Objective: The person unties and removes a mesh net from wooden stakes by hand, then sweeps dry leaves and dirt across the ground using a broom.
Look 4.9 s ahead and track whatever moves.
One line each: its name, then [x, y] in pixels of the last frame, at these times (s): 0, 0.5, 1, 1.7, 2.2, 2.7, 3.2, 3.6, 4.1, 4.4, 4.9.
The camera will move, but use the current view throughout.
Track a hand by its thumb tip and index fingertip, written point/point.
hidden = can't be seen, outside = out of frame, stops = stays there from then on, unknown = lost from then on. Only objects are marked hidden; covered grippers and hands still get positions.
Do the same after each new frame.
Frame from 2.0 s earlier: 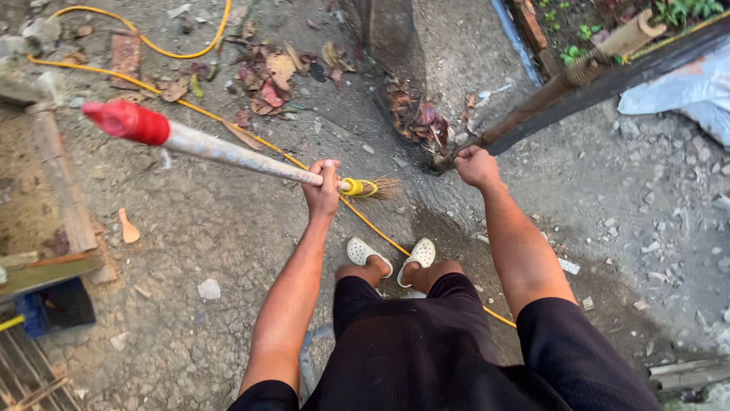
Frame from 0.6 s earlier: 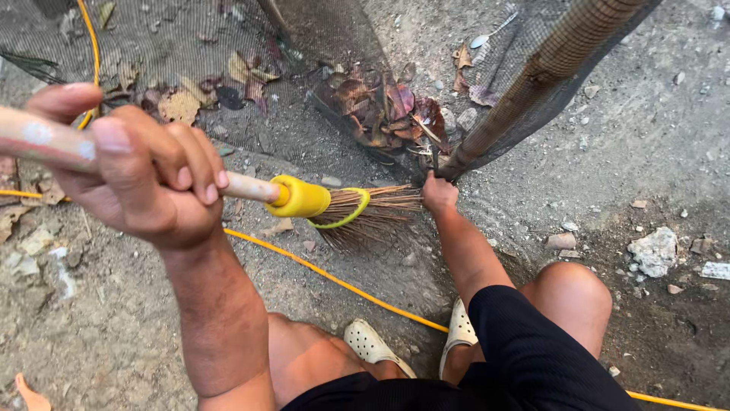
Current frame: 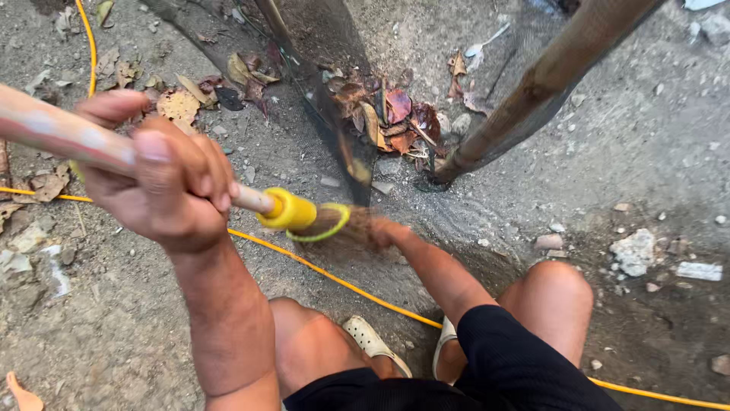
stick broom with red-tipped handle and yellow collar: [245, 198] outside hidden hidden hidden hidden hidden hidden hidden hidden hidden
black mesh net with green-yellow edge: [308, 69] outside outside outside outside outside outside outside outside outside outside
left hand: [148, 142]/[141, 112] outside unknown
right hand: [381, 248]/[360, 223] [416, 264]/[418, 246] unknown

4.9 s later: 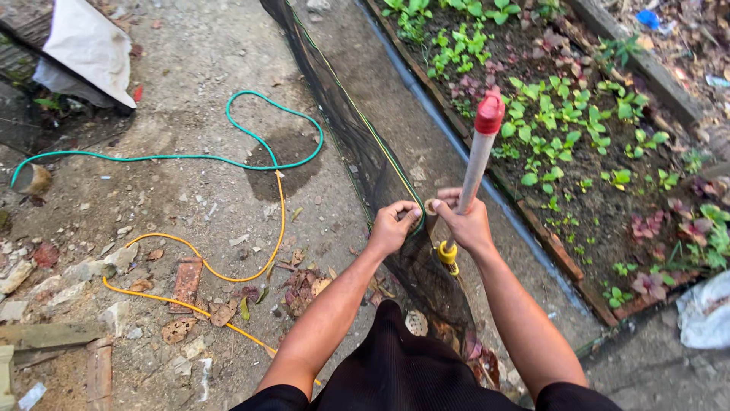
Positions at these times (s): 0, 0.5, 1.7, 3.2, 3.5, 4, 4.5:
stick broom with red-tipped handle and yellow collar: [467, 196] [461, 204] [434, 213] [440, 269] [441, 276] [446, 243] [539, 347]
black mesh net with green-yellow edge: [382, 188] [379, 191] [381, 191] [338, 250] [343, 232] [354, 196] [372, 215]
left hand: [419, 211]/[420, 212] [419, 208]/[415, 209] [413, 213]/[412, 209] [242, 247]/[243, 242] [264, 209]/[260, 203] [346, 171]/[337, 174] [407, 199]/[404, 191]
right hand: [435, 203]/[439, 197] [433, 207]/[437, 208] [407, 219]/[424, 214] [421, 215]/[429, 209] [416, 220]/[426, 213] [424, 241]/[436, 222] [527, 334]/[519, 337]

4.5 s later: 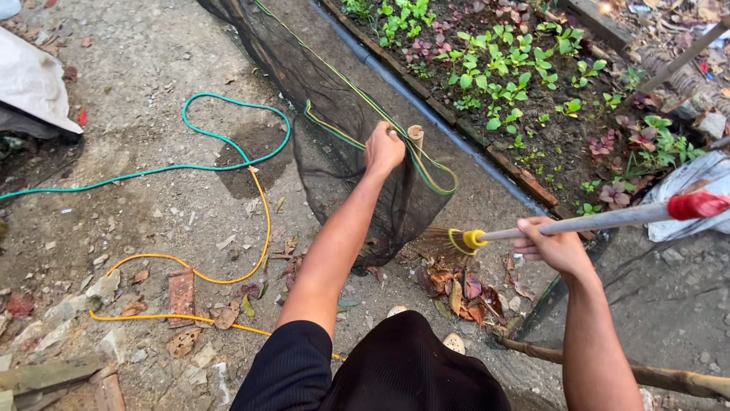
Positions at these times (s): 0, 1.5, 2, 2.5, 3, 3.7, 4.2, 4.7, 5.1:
stick broom with red-tipped handle and yellow collar: [536, 231] [549, 318] [583, 349] [551, 405] [513, 398] [505, 401] outside [459, 304] [455, 356]
black mesh net with green-yellow edge: [359, 171] [397, 202] [401, 210] [395, 205] [389, 203] stops
pile of dry leaves: [459, 290] [477, 289] [489, 301] [462, 299] [448, 294] [445, 296] [399, 314] [384, 300] [380, 314]
left hand: [393, 133]/[389, 128] [394, 121]/[385, 144] [390, 123]/[381, 148] [398, 115]/[393, 142] [401, 122]/[396, 134] [402, 111]/[397, 131] [400, 117]/[395, 134] [396, 128]/[395, 132] [400, 131]/[394, 133]
right hand: [524, 222]/[517, 229] [542, 337]/[545, 334] [607, 398]/[595, 375] outside/[549, 410] [515, 405]/outside outside outside [455, 324]/[457, 319] [466, 379]/[461, 370]

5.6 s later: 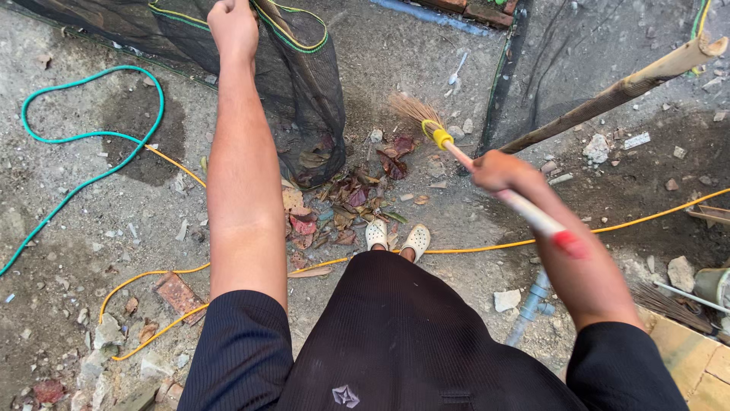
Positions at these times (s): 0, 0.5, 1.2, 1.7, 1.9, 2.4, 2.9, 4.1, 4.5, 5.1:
stick broom with red-tipped handle and yellow collar: [468, 164] [476, 221] [411, 209] [483, 149] [476, 133] [474, 221] [492, 209] [446, 339] [438, 326] [463, 305]
black mesh net with green-yellow edge: [291, 91] [294, 103] [264, 129] [248, 150] [252, 153] [265, 161] [272, 187] [253, 228] [259, 244] [242, 225]
pile of dry leaves: [354, 196] [345, 203] [337, 220] [327, 223] [330, 221] [346, 238] [351, 231] [294, 288] [303, 275] [299, 276]
left hand: outside/[250, 10] [258, 42]/[244, 24] [165, 155]/[154, 153] [152, 180]/[147, 183] [161, 182]/[155, 183] [183, 191]/[177, 191] [197, 197]/[193, 199] [211, 190]/[212, 192] [199, 209]/[203, 206] [168, 192]/[170, 193]
right hand: [474, 180]/[472, 172] [497, 237]/[485, 221] [430, 225]/[427, 218] [499, 165]/[496, 161] [483, 153]/[487, 149] [492, 233]/[479, 222] [500, 227]/[504, 225] [467, 373]/[456, 345] [440, 344]/[442, 343] [483, 333]/[476, 320]

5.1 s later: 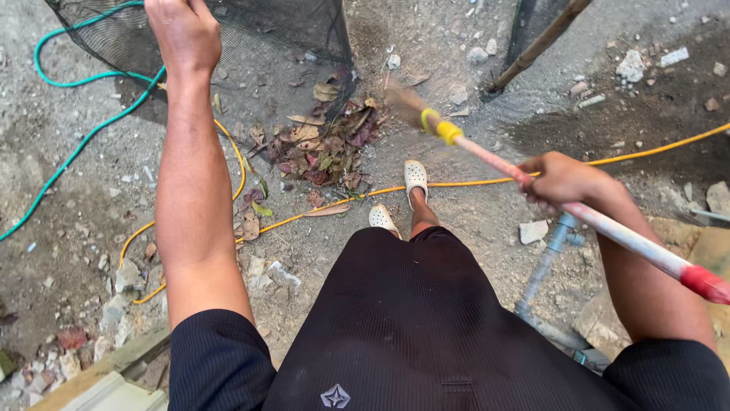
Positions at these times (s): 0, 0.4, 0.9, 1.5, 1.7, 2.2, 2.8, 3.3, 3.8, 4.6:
stick broom with red-tipped handle and yellow collar: [502, 166] [432, 143] [446, 151] [399, 189] [407, 195] [492, 182] [440, 243] [473, 194] [478, 221] [485, 221]
black mesh net with green-yellow edge: [268, 57] [281, 39] [276, 38] [284, 61] [282, 72] [286, 104] [309, 108] [326, 94] [295, 112] [324, 113]
pile of dry leaves: [325, 146] [327, 144] [318, 150] [310, 164] [299, 173] [300, 192] [305, 206] [317, 188] [309, 190] [318, 187]
left hand: outside [199, 7]/outside outside [220, 12]/[225, 7] [229, 18]/[229, 18] [250, 37]/[254, 34] [287, 37]/[289, 32] [278, 25]/[281, 23] [220, 37]/[221, 28] [249, 25]/[251, 30]
right hand: [526, 188]/[516, 183] [439, 162]/[444, 161] [465, 164]/[451, 149] [413, 202]/[420, 205] [424, 206]/[411, 203] [506, 204]/[505, 194] [456, 250]/[446, 250] [481, 225]/[484, 220] [496, 235]/[489, 228] [507, 237]/[493, 223]

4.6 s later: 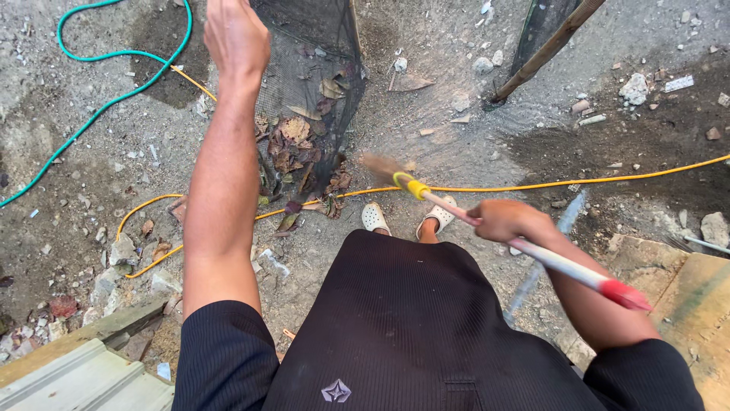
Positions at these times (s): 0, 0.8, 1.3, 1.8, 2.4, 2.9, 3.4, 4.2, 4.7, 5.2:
stick broom with red-tipped handle and yellow collar: [459, 212] [437, 214] [575, 173] outside outside outside outside outside stops
black mesh net with green-yellow edge: [308, 91] [328, 95] [393, 66] [451, 28] outside outside outside outside outside outside
pile of dry leaves: [299, 166] [309, 174] [331, 177] stops
left hand: outside/[239, 2] outside outside outside outside outside outside outside outside outside
right hand: [477, 229]/[467, 216] [452, 226]/[441, 216] [597, 172]/[579, 189] outside/[716, 117] outside outside outside outside outside outside

